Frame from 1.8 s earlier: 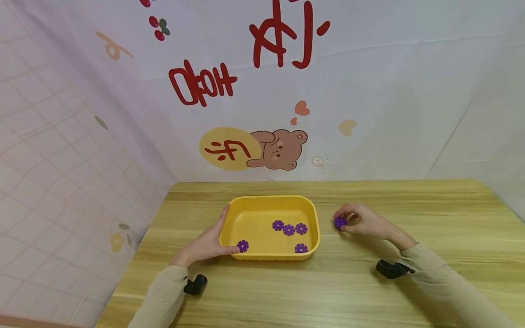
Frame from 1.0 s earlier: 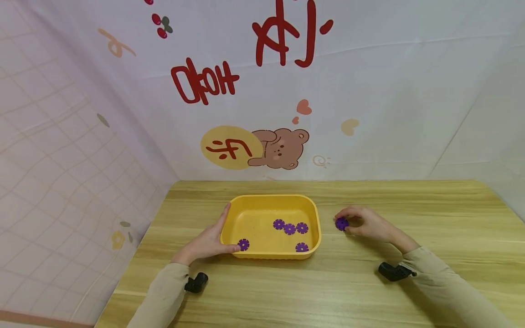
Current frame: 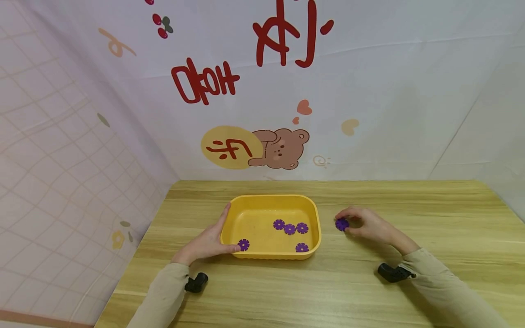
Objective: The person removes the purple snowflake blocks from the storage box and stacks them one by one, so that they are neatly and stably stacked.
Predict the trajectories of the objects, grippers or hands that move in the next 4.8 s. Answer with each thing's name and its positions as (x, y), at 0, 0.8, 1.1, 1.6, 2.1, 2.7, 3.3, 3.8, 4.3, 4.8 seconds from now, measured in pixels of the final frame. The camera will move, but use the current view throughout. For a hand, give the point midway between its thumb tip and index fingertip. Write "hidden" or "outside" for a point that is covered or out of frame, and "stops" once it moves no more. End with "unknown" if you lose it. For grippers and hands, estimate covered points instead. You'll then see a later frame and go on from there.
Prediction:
purple snowflake block: (279, 225) (279, 225) (279, 225) (279, 225) (279, 225) (274, 228) (271, 229) (272, 225) (289, 216) (310, 213)
right hand: (342, 226) (330, 208) (317, 210) (293, 215) (275, 223) (273, 230) (270, 234) (271, 229) (288, 220) (309, 215)

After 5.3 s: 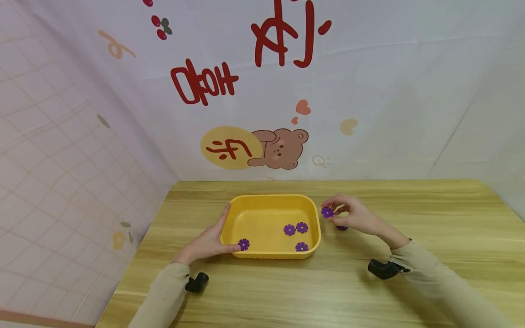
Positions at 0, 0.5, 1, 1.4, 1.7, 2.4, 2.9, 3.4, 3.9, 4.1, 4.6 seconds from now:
purple snowflake block: (327, 211) (338, 220) (343, 219) (342, 221) stops
right hand: (327, 214) (338, 222) (343, 223) (342, 226) (341, 226) (342, 225) (330, 211) (307, 212) (290, 218) (283, 219) (278, 227)

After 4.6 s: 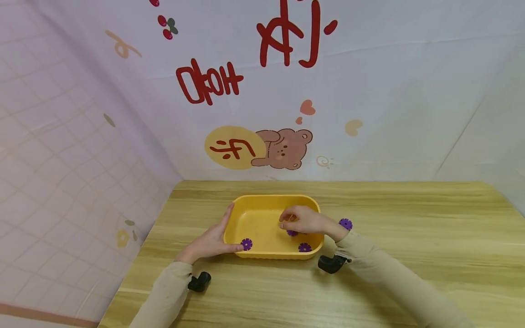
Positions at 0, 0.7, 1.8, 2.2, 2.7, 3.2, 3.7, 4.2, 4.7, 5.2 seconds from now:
purple snowflake block: (292, 232) hidden (280, 232) (277, 232) (286, 220) (306, 212) (326, 210) (338, 211) (347, 220) (346, 221)
right hand: (281, 227) (272, 233) (278, 238) (274, 237) (283, 224) (304, 214) (322, 212) (336, 215) (345, 222) (345, 220)

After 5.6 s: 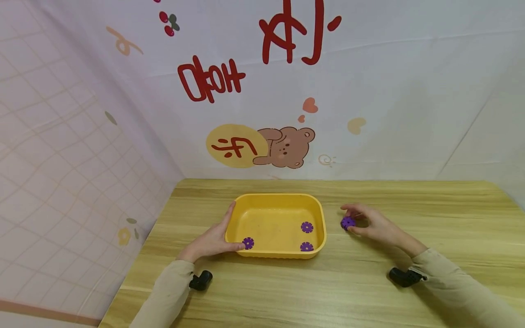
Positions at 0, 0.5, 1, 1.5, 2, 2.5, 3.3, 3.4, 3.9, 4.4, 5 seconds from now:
purple snowflake block: (307, 227) (307, 227) (307, 227) (307, 227) hidden hidden (287, 233) (287, 233) (282, 234) (278, 234) (282, 223)
right hand: (347, 220) (348, 219) (336, 212) (314, 216) (292, 218) (284, 227) (283, 234) (284, 235) (281, 237) (278, 238) (283, 227)

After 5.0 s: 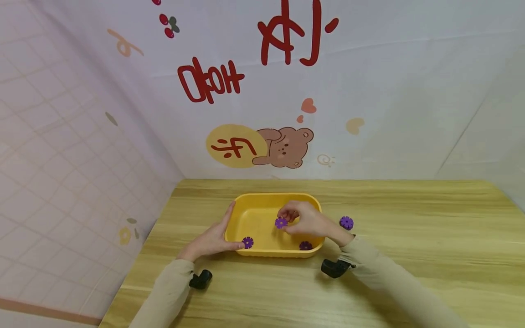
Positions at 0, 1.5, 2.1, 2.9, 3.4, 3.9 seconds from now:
purple snowflake block: (281, 222) (338, 214) (347, 218) stops
right hand: (282, 226) (339, 217) (348, 222) (347, 223) (347, 223) (340, 213)

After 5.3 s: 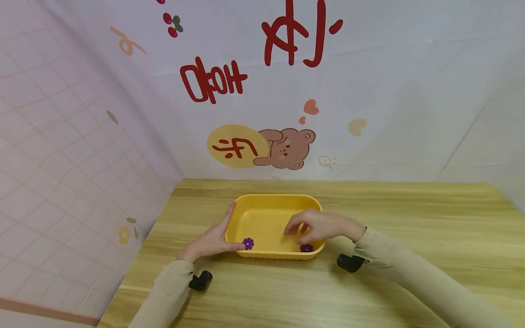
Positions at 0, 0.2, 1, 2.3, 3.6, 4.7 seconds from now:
purple snowflake block: (306, 248) (306, 248) (307, 247) (285, 240) (273, 231) (313, 215)
right hand: (292, 241) (292, 246) (301, 248) (287, 243) (273, 235) (315, 219)

